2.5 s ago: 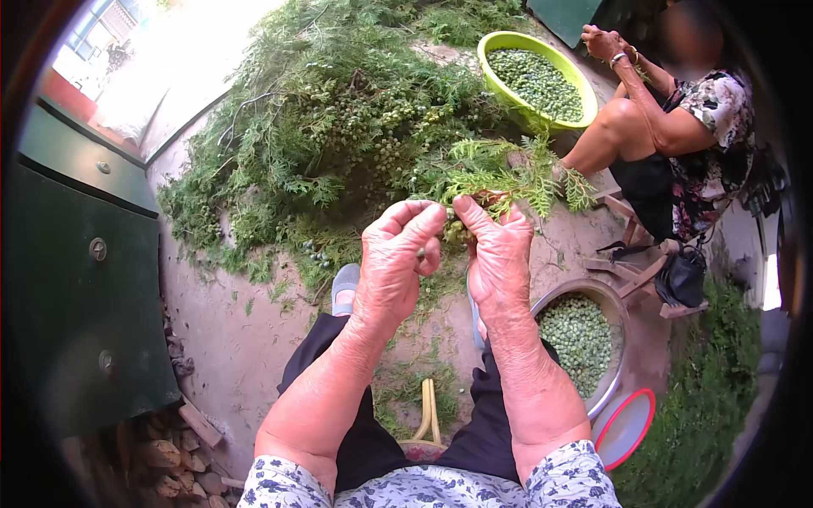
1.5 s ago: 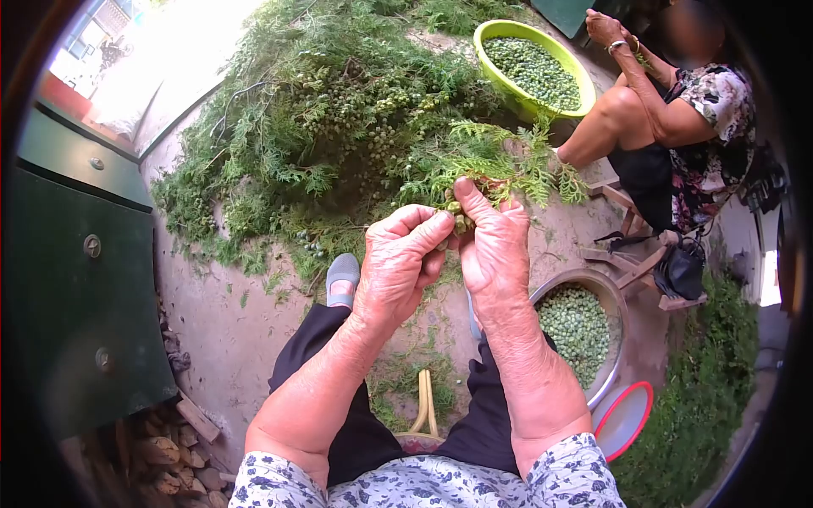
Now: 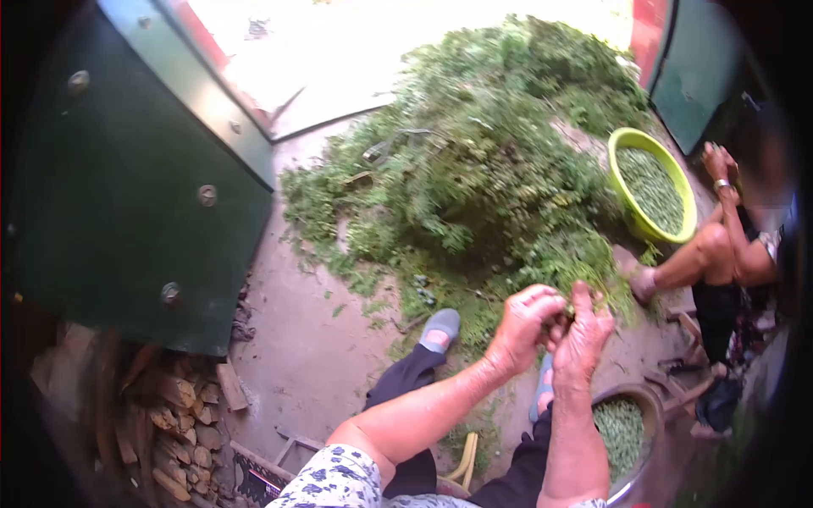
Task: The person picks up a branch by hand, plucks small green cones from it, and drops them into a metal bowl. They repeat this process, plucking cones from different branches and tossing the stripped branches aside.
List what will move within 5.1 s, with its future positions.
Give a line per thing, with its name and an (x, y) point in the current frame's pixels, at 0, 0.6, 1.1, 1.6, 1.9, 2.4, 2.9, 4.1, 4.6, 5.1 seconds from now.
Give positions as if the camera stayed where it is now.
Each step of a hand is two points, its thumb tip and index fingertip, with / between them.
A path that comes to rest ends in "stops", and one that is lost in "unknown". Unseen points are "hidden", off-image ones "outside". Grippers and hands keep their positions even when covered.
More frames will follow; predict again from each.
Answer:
yellow-green cypress branch: (582, 273) (597, 280) (613, 285) (588, 258) (596, 276) (613, 282) (600, 284) (600, 283) (597, 284) (593, 283)
handful of small green cones: (549, 330) (548, 321) (541, 319) (547, 321) (537, 306) (549, 328) (554, 331) (550, 329) (547, 319) (544, 310)
left hand: (560, 297)/(561, 303) (557, 288)/(561, 297) (552, 287)/(556, 294) (555, 285)/(556, 289) (545, 277)/(549, 281) (566, 292)/(562, 305) (573, 301)/(572, 307) (570, 300)/(566, 304) (577, 311)/(571, 315) (549, 282)/(561, 283)
right hand: (579, 283)/(583, 291) (595, 285)/(588, 298) (609, 286)/(608, 289) (566, 299)/(569, 284) (593, 285)/(591, 283) (587, 287)/(589, 289) (595, 290)/(592, 291) (592, 284)/(591, 287) (589, 290)/(586, 292) (586, 290)/(582, 296)

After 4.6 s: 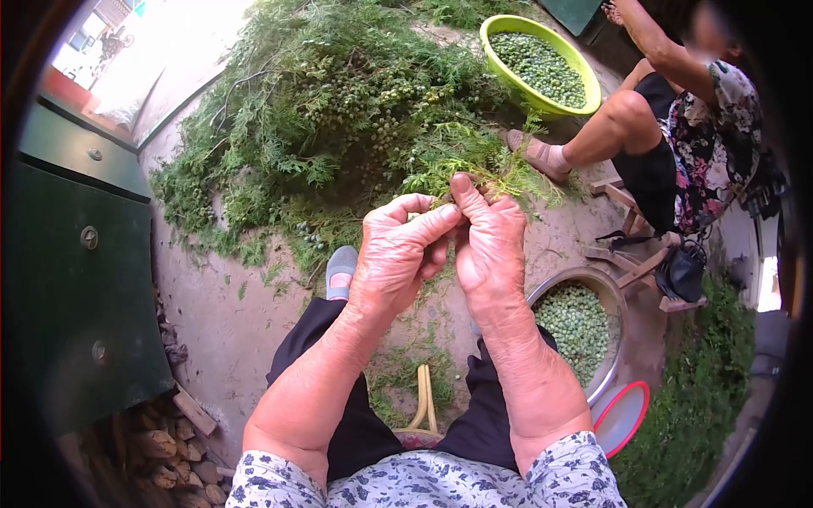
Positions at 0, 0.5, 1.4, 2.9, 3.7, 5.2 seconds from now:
yellow-green cypress branch: (473, 165) (474, 168) (463, 213) (416, 245) (355, 232) hidden
left hand: (453, 207)/(448, 215) (397, 181)/(421, 177) (680, 355)/(656, 335) (391, 292)/(396, 242) (316, 264)/(319, 253) (274, 262)/(267, 234)
right hand: (462, 176)/(462, 180) (467, 179)/(465, 188) (415, 248)/(419, 259) (378, 316)/(365, 300) (476, 241)/(470, 214) (446, 266)/(444, 262)

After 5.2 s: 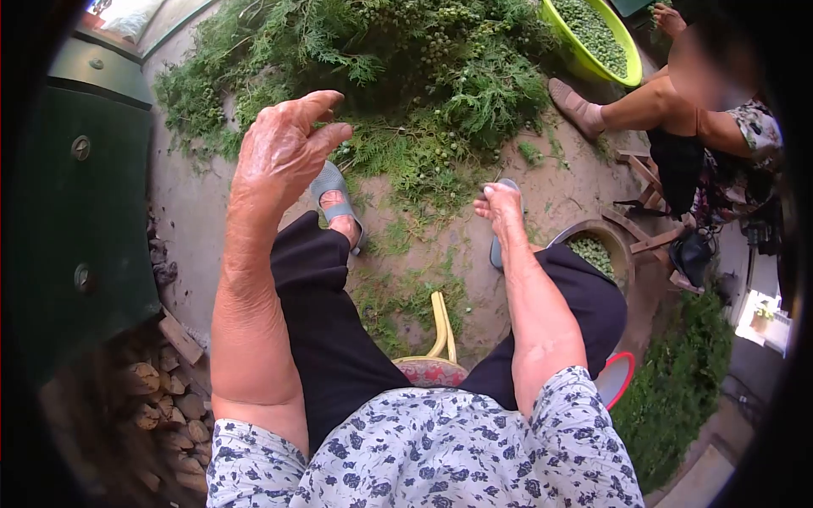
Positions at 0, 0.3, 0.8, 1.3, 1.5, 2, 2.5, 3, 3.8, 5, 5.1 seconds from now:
dark green cypress branch: (426, 175) (426, 175) (426, 175) (484, 87) (491, 73) (519, 67) (543, 96) (545, 94) (547, 86) (560, 90) (552, 89)
left hand: (340, 129)/(331, 98) (361, 137)/(357, 103) (405, 132)/(406, 98) (452, 106)/(441, 52) (471, 104)/(455, 74) (522, 94)/(515, 98) (513, 68)/(509, 64) (537, 90)/(526, 92) (486, 53)/(495, 73) (521, 60)/(519, 83) (489, 53)/(498, 79)
right hand: (486, 188)/(483, 184) (453, 217)/(454, 206) (443, 206)/(444, 187) (501, 127)/(503, 111) (508, 115)/(506, 99) (534, 83)/(522, 71) (589, 88)/(574, 76) (587, 86)/(576, 80) (578, 86)/(586, 77) (600, 86)/(607, 74) (592, 90)/(604, 77)

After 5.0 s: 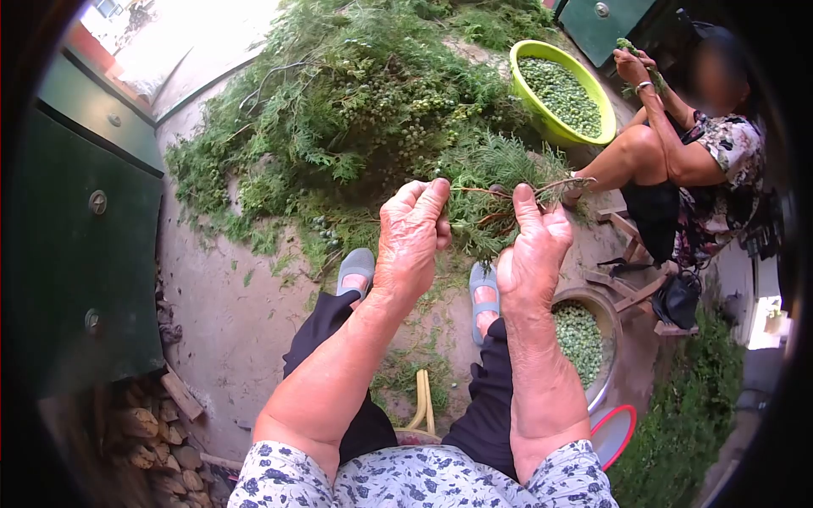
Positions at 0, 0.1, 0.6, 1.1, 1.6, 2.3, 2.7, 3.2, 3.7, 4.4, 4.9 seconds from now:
dark green cypress branch: (498, 188) (491, 188) (506, 190) (489, 187) (477, 190) (510, 188) (506, 194) (499, 185) (509, 186) (492, 194) (497, 183)
handful of small green cones: hidden hidden (443, 206) hidden hidden (448, 219) (468, 239) (437, 216) (436, 216) (440, 225) hidden
left hand: (444, 178)/(446, 199) (421, 173)/(430, 196) (435, 171)/(453, 189) (415, 170)/(421, 192) (403, 161)/(407, 181) (456, 183)/(459, 198) (486, 203)/(479, 221) (435, 183)/(450, 188) (423, 166)/(454, 177) (419, 160)/(461, 184) (463, 194)/(465, 201)
right hand: (522, 186)/(534, 167) (513, 191)/(530, 172) (536, 180)/(542, 174) (513, 189)/(528, 169) (499, 190)/(512, 178) (544, 181)/(543, 175) (541, 181)/(530, 176) (538, 170)/(517, 163) (545, 165)/(530, 167) (464, 209)/(466, 207) (480, 193)/(479, 192)

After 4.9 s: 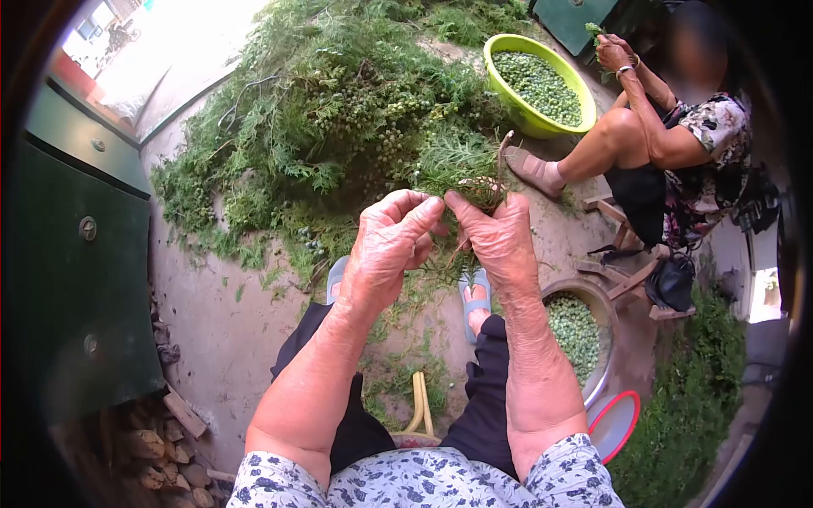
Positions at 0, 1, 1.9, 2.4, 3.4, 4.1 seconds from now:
dark green cypress branch: (466, 184) (495, 218) (494, 223) (503, 221) (517, 223) (526, 215)
left hand: (432, 199)/(436, 205) (438, 210)/(440, 209) (474, 254)/(473, 235) (452, 213)/(453, 212) (463, 216)/(461, 236) (401, 190)/(405, 201)
right hand: (450, 196)/(449, 195) (529, 166)/(503, 178) (517, 165)/(505, 193) (529, 178)/(513, 182) (531, 165)/(514, 175) (551, 169)/(535, 179)

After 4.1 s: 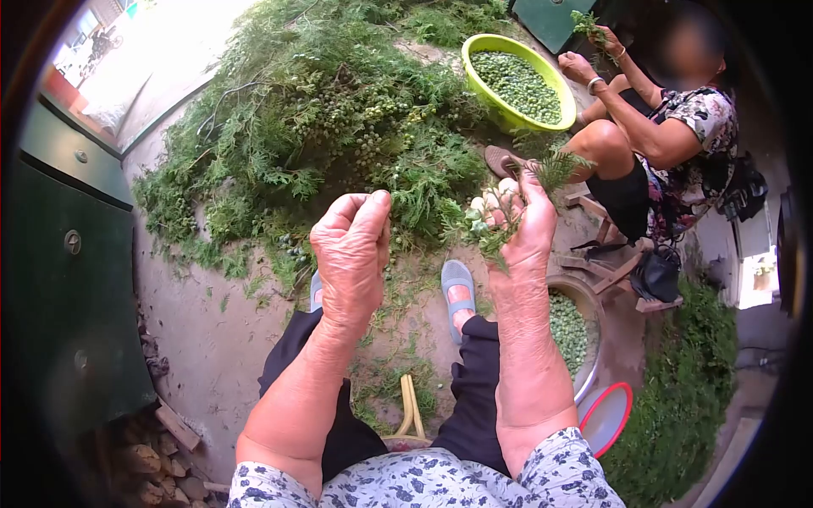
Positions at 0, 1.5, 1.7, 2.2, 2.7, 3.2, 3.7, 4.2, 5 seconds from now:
dark green cypress branch: (504, 216) (488, 223) (484, 227) (489, 227) (486, 225) (483, 223) (497, 223) (488, 230) (498, 226)
handful of small green cones: hidden (389, 254) (409, 241) (407, 238) (410, 246) (412, 254) (414, 261) (426, 276) (432, 279)
left hand: (376, 196)/(380, 207) (401, 211)/(412, 204) (456, 252)/(451, 222) (446, 243)/(447, 229) (448, 247)/(443, 235) (455, 238)/(454, 233) (424, 220)/(429, 229) (451, 236)/(449, 248) (460, 241)/(459, 247)
right hand: (529, 169)/(513, 179) (493, 171)/(479, 181) (492, 169)/(474, 175) (495, 171)/(479, 178) (501, 176)/(489, 190) (498, 179)/(483, 188) (520, 172)/(512, 200) (505, 175)/(501, 194) (511, 169)/(510, 192)

